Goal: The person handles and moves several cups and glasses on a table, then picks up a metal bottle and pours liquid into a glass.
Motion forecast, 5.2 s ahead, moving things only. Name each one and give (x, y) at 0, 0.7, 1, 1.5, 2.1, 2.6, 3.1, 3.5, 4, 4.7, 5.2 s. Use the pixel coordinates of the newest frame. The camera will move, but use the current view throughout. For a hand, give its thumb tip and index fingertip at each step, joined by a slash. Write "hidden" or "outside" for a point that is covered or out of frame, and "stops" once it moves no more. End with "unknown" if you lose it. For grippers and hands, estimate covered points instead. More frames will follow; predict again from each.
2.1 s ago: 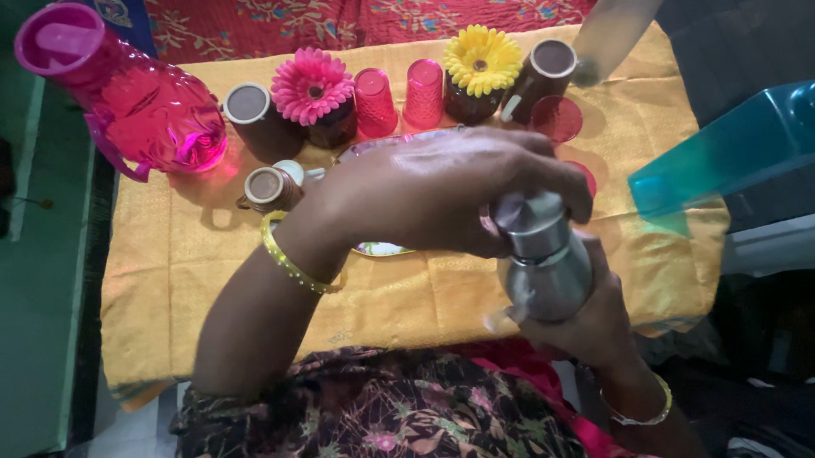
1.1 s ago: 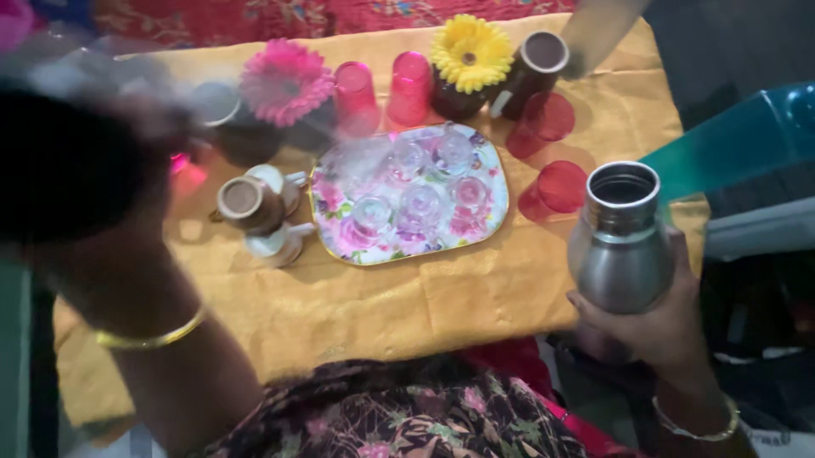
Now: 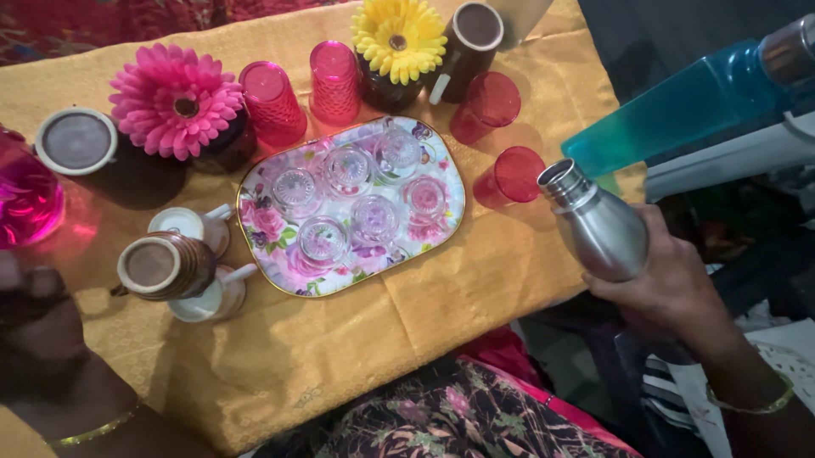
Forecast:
stainless steel bottle: (618, 249) (628, 234) (626, 235) (645, 239) (565, 255) (432, 300) (414, 321) (411, 325) stops
steel bottle cap with strap: hidden hidden outside (270, 375) (312, 338) (303, 337) stops
translucent red plastic glass: (511, 178) (511, 178) (511, 178) (511, 178) (511, 178) (511, 178) (501, 169) (547, 180) (552, 160) (490, 158) (490, 158)
left hand: outside/(23, 292) outside outside (248, 412)/(270, 329) (323, 360)/(312, 308) (438, 353)/(398, 288) (438, 323)/(406, 276) (447, 319)/(420, 267) stops
right hand: (583, 278)/(627, 208) (605, 272)/(640, 193) (609, 275)/(635, 198) (599, 262)/(665, 185) (517, 300)/(545, 222) (454, 370)/(452, 253) (499, 194)/(506, 168) (541, 201)/(552, 174) (546, 191)/(564, 181) (483, 268)/(482, 229) (493, 235)/(499, 181)

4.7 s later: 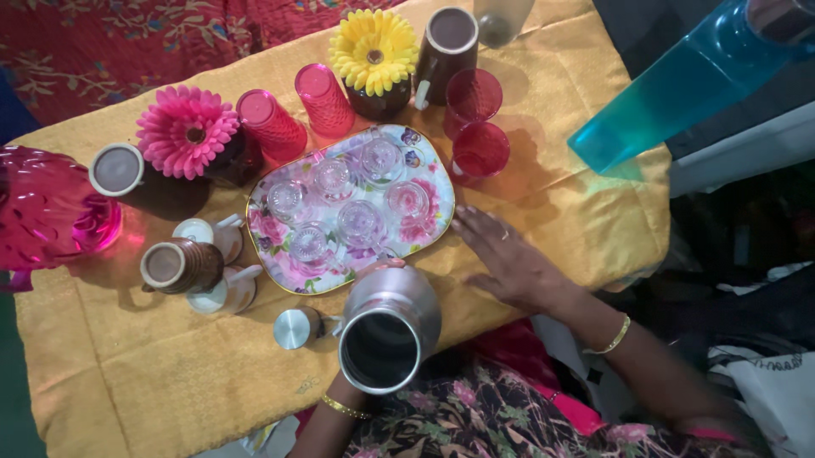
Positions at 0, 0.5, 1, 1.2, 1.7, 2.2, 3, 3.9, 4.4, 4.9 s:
stainless steel bottle: (392, 316) (390, 316) (390, 314) (387, 309) (392, 314) (391, 312) (393, 312) (393, 313) (396, 317) (337, 345)
left hand: (432, 320)/(402, 266) (433, 319)/(403, 265) (432, 318)/(403, 263) (432, 318)/(402, 263) (434, 319)/(405, 262) (434, 319)/(403, 261) (439, 317)/(410, 259) (442, 319)/(412, 259) (440, 326)/(407, 266) (401, 352)/(362, 289)
right hand: (472, 264)/(470, 224) (488, 230)/(492, 176) (489, 138)/(501, 82) (485, 149)/(496, 97) (473, 265)/(473, 210) (500, 214)/(505, 162) (449, 281)/(457, 223) (456, 314)/(456, 252) (489, 285)/(502, 226) (492, 274)/(500, 218)

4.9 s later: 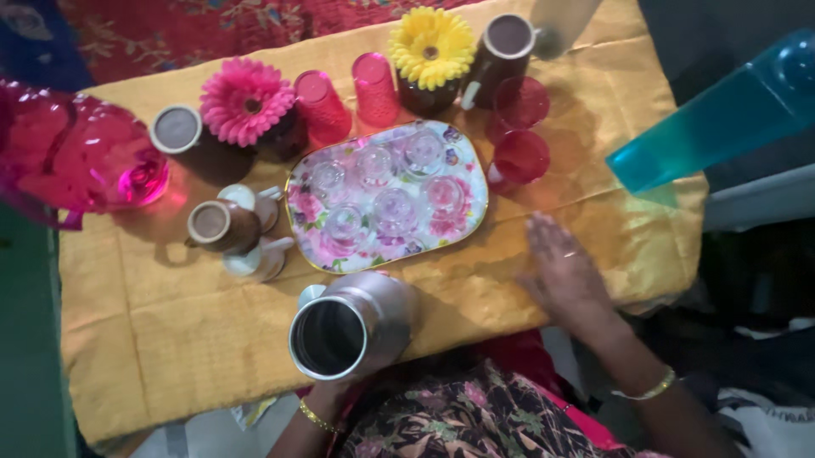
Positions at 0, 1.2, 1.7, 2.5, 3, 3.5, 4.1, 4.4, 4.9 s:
stainless steel bottle: (363, 321) hidden (377, 294) (653, 213) (684, 218) (595, 226) (538, 233) (526, 233) (522, 231)
translucent red plastic glass: (518, 159) (518, 159) (518, 159) (518, 159) (545, 168) (395, 210) (343, 271) (331, 277) (327, 277)
right hand: (517, 276)/(533, 221) (529, 193)/(569, 142) (399, 347)/(390, 252) (590, 244)/(682, 192) (611, 246)/(692, 201) (562, 263)/(618, 177) (535, 277)/(528, 183) (530, 277)/(514, 185) (530, 281)/(513, 186)

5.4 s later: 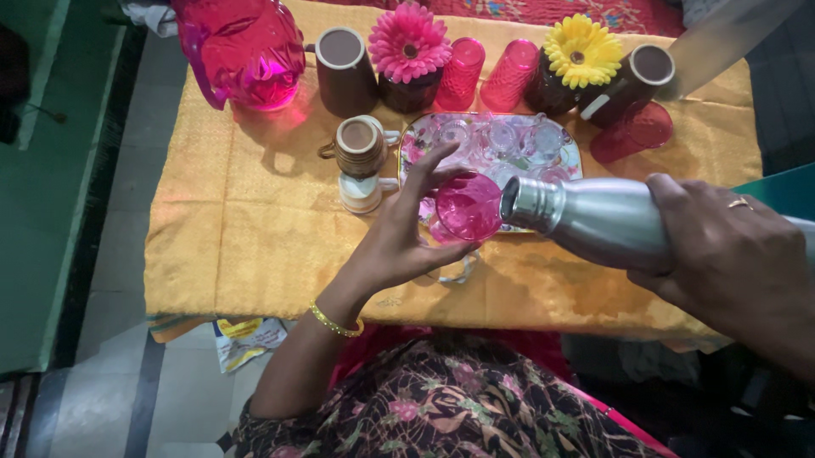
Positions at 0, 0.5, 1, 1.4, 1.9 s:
stainless steel bottle: (647, 225) (636, 215) (625, 216) (677, 227) (675, 237)
translucent red plastic glass: (465, 210) (463, 209) (468, 217) (398, 209) (268, 146)
left hand: (476, 249)/(455, 143) (473, 247)/(447, 140) (479, 253)/(445, 141) (416, 244)/(353, 137) (294, 167)/(207, 95)
right hand: (633, 276)/(659, 181) (626, 265)/(646, 171) (600, 257)/(644, 162) (614, 254)/(704, 182) (631, 248)/(683, 206)

